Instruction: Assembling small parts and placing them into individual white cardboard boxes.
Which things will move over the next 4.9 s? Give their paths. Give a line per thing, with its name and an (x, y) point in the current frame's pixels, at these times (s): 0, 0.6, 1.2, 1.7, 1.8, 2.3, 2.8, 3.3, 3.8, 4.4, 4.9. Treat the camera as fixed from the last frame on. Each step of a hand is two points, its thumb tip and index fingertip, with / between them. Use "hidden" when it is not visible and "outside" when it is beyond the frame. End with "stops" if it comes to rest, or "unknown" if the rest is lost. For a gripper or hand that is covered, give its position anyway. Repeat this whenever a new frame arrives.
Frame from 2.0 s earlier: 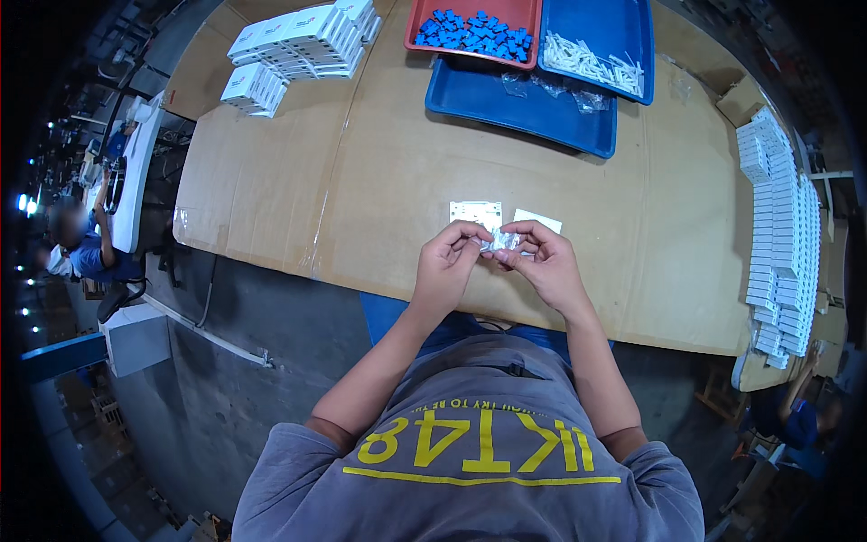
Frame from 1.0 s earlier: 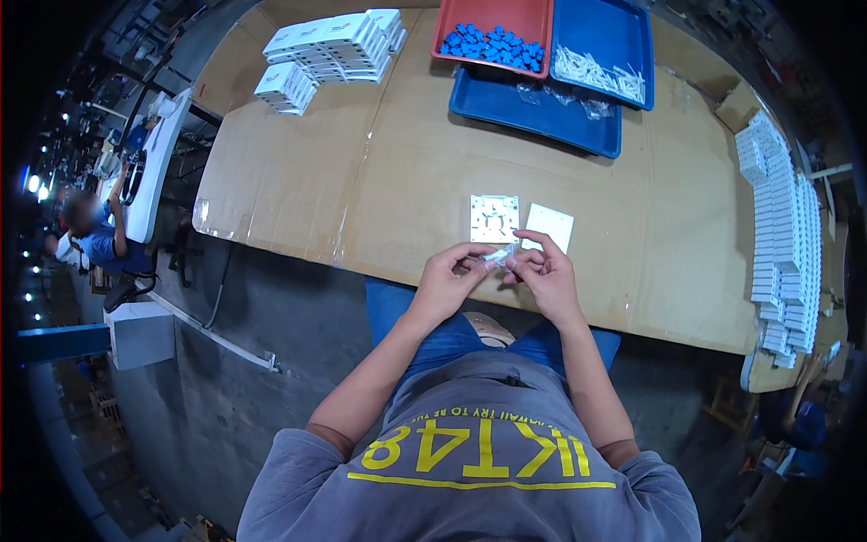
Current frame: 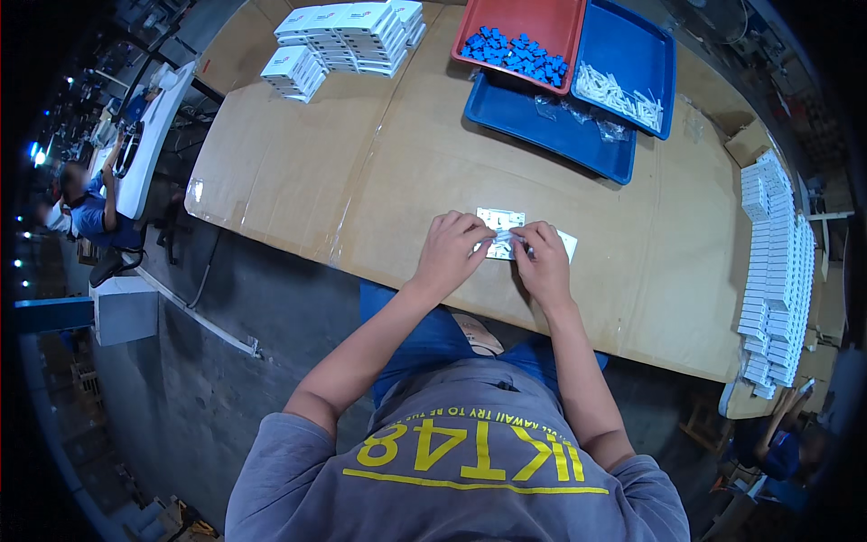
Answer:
small blue plastic connector: hidden hidden hidden hidden hidden hidden (542, 53) (591, 80) (561, 173) (522, 212) (495, 226)
left hand: (488, 245)/(489, 236) (490, 266)/(493, 244) (486, 268)/(488, 248) (486, 265)/(489, 243) (486, 265)/(489, 243) (488, 270)/(491, 216) (492, 269)/(494, 215) (489, 273)/(491, 219) (490, 270)/(494, 215) stops
right hand: (514, 243)/(515, 236) (518, 252)/(519, 245) (519, 260)/(520, 253) (524, 252)/(524, 249) (525, 255)/(525, 252) (540, 76)/(538, 70) (539, 57)/(546, 50) (588, 99)/(599, 95) (589, 180)/(569, 160) (521, 224)/(525, 200) (498, 237)/(500, 217)

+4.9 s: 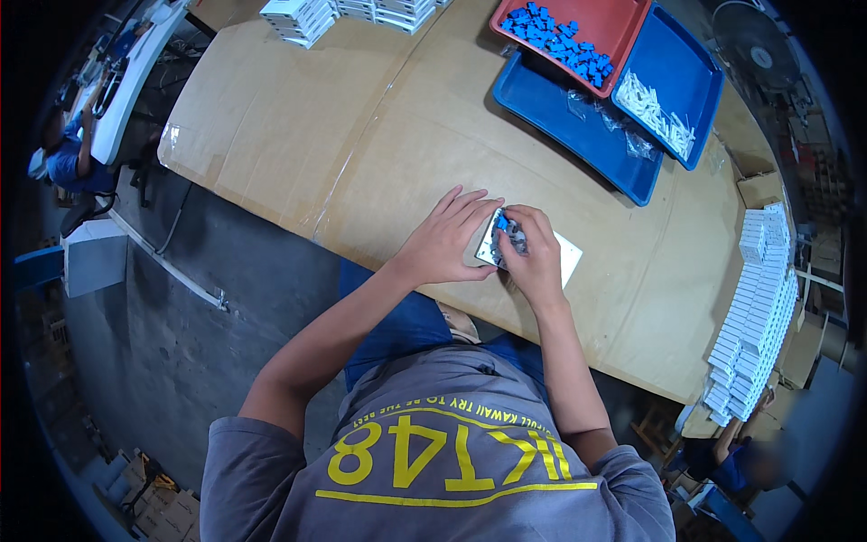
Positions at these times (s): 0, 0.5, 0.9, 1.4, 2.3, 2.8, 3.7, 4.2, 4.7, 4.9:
small clear plastic bag of parts: (515, 241) (515, 241) hidden hidden (511, 237) (508, 232) (531, 284) stops
white square box base: (496, 241) (496, 241) (496, 241) (496, 241) (507, 225) (502, 222) (520, 283) stops
white square box lid with logo: (566, 257) (566, 257) (566, 257) (566, 257) (587, 283) (596, 284) (649, 329) (624, 314) (638, 321) (638, 324)
small blue plastic connector: (503, 222) (499, 220) (501, 221) (500, 219) (504, 201) (508, 199) (539, 313) (541, 314) (525, 316) (520, 315)
right hand: (504, 235)/(510, 214) (503, 233)/(507, 216) (503, 234)/(506, 217) (500, 240)/(506, 215) (564, 267)/(564, 257) (550, 263)/(575, 234) (611, 265)/(578, 227) (562, 280)/(550, 245) (565, 292)/(557, 254) (566, 295)/(556, 256)

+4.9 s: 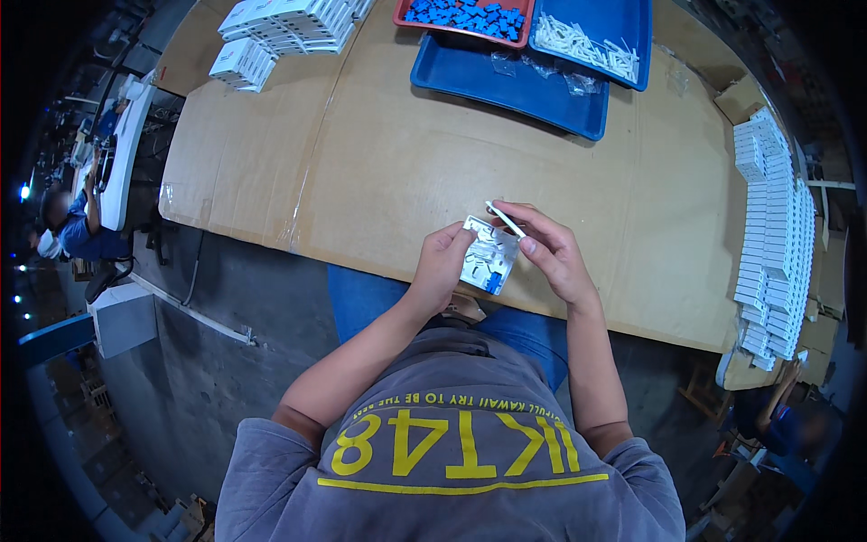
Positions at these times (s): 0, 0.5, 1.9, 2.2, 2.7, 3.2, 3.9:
white square box base: (488, 256) (488, 258) (499, 250) (497, 250) (499, 250) stops
small blue plastic connector: (493, 282) (496, 283) (522, 268) (521, 266) (522, 266) stops
left hand: (472, 232)/(489, 231) (477, 238)/(488, 219) (470, 215)/(517, 217) (469, 217)/(513, 216) (473, 219)/(514, 219) (472, 217)/(514, 217) (469, 210)/(516, 209)
right hand: (516, 244)/(498, 208) (513, 246)/(498, 208) (508, 235)/(491, 216) (503, 233)/(484, 215) (501, 231)/(483, 218) (502, 227)/(484, 215) (504, 230)/(485, 209)

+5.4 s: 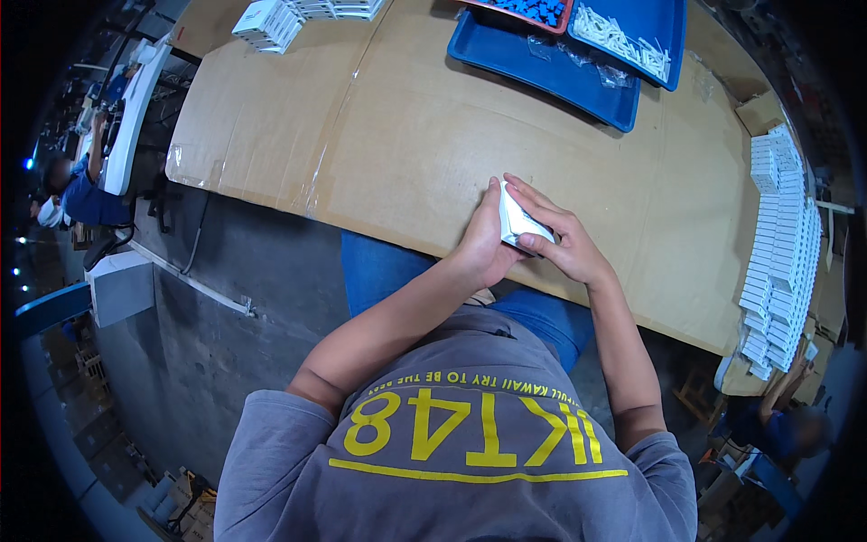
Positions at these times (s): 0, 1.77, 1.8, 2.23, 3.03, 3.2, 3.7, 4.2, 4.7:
white square box base: (511, 228) (527, 208) (527, 208) (554, 223) (541, 238) (542, 238) (547, 228) (540, 226) (541, 202)
white square box lid with logo: (524, 218) (532, 226) (531, 225) (546, 235) (538, 252) (539, 251) (535, 241) (538, 239) (570, 206)
left hand: (493, 182)/(532, 189) (527, 224)/(529, 191) (525, 220)/(525, 187) (534, 243)/(529, 186) (535, 262)/(546, 226) (536, 261)/(548, 227) (540, 247)/(543, 212) (527, 252)/(526, 222) (518, 215)/(542, 220)
right hand: (517, 242)/(507, 188) (539, 244)/(557, 202) (539, 242)/(558, 202) (546, 242)/(577, 194) (541, 259)/(549, 231) (538, 261)/(549, 232) (541, 255)/(550, 227) (550, 255)/(560, 227) (565, 222)/(581, 185)

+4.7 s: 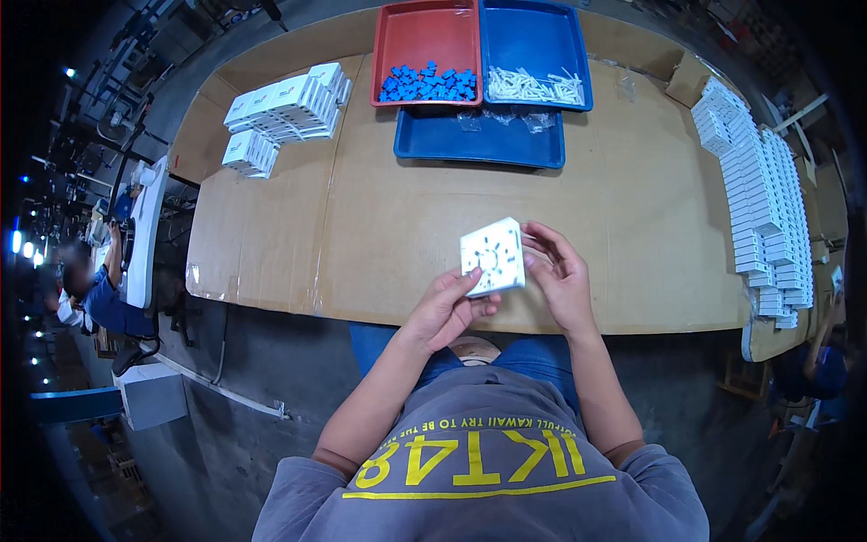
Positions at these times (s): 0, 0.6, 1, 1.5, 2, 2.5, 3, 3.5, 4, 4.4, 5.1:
white square box base: (492, 257) (512, 276) (662, 318) (740, 320) (758, 253) (759, 236) (757, 239) (764, 236) (764, 236) (766, 234) hidden
white square box lid with logo: (518, 252) (522, 284) (663, 315) (742, 318) (759, 251) (758, 238) (757, 240) (764, 237) (764, 237) (766, 235) hidden
left hand: (475, 274)/(499, 272) (506, 330)/(506, 281) (512, 329)/(503, 345) (580, 308)/(586, 297) (577, 310)/(583, 287) (576, 314)/(579, 293) (577, 317)/(581, 297) (577, 316)/(582, 297) (578, 316)/(584, 297) (577, 318)/(582, 297) (581, 305)/(581, 299)
right hand: (517, 267)/(522, 231) (503, 318)/(541, 240) (672, 327)/(659, 314) (741, 328)/(744, 330) (757, 251)/(768, 268) (750, 224)/(766, 236) (748, 223)/(761, 239) (747, 215)/(761, 240) (749, 217)/(764, 240) (750, 209)/(764, 236) (663, 259)/(666, 263)

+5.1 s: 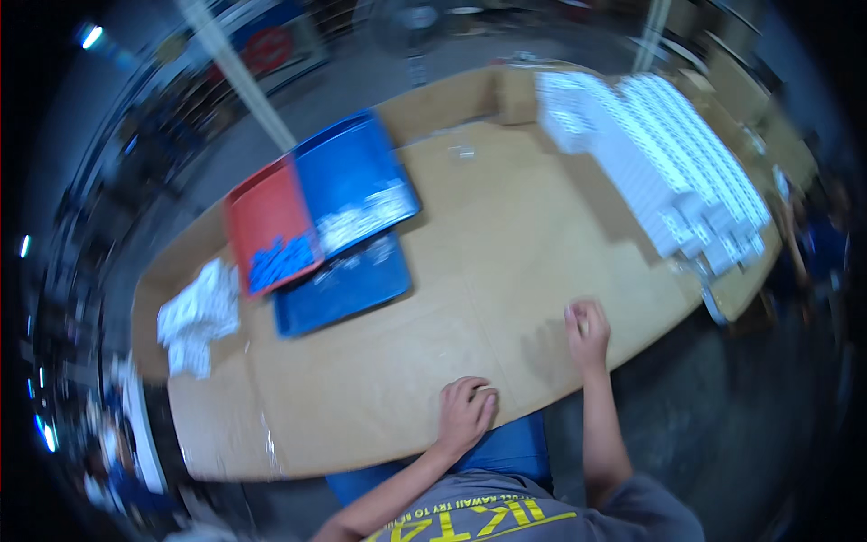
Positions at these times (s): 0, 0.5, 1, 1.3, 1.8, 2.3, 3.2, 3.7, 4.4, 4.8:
white square box with logo: hidden (213, 268) (213, 268) (213, 268) (213, 268) (219, 261) (336, 355) (398, 452) (387, 482) (390, 488)
left hand: (493, 399)/(492, 393) (438, 395)/(434, 402) (259, 405)/(252, 393) (252, 408)/(237, 401) (259, 402)/(238, 399) unknown
right hand: (569, 310)/(575, 311) (484, 379)/(496, 393) (408, 346)/(426, 349) (303, 292)/(318, 289) (235, 249)/(246, 249) (234, 254)/(242, 258) (384, 332)/(378, 324) (424, 420)/(415, 399) (402, 481)/(393, 439) (402, 486)/(389, 447)

